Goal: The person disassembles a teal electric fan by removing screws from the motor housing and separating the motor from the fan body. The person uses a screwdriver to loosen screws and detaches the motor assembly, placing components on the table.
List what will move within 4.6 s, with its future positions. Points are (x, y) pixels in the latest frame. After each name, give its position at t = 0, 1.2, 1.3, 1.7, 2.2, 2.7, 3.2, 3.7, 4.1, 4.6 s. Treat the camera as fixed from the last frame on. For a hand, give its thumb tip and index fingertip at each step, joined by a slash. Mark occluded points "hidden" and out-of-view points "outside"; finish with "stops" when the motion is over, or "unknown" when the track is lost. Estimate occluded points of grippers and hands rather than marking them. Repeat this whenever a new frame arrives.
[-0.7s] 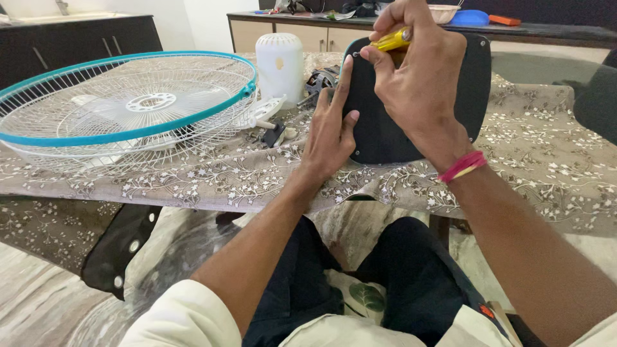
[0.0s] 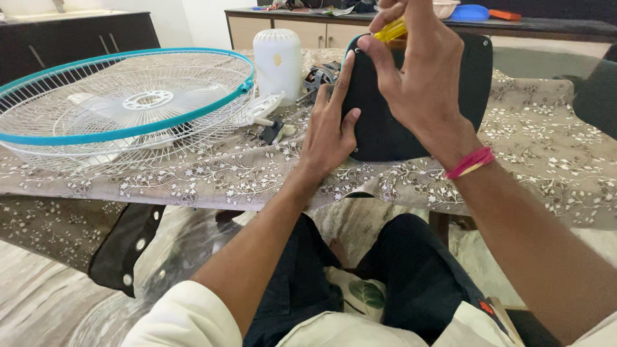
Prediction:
yellow-handled screwdriver: (389, 34) (389, 40) (386, 40) (394, 43) (399, 46) (402, 43) (403, 37) (407, 40) (408, 38) (385, 48)
right hand: (363, 35)/(389, 13) (372, 41)/(381, 31) (368, 41)/(384, 26) (383, 46)/(391, 30) (387, 42)/(397, 32) (392, 46)/(396, 27) (397, 39)/(402, 30) (400, 43)/(413, 22) (400, 53)/(397, 35) (360, 51)/(375, 46)

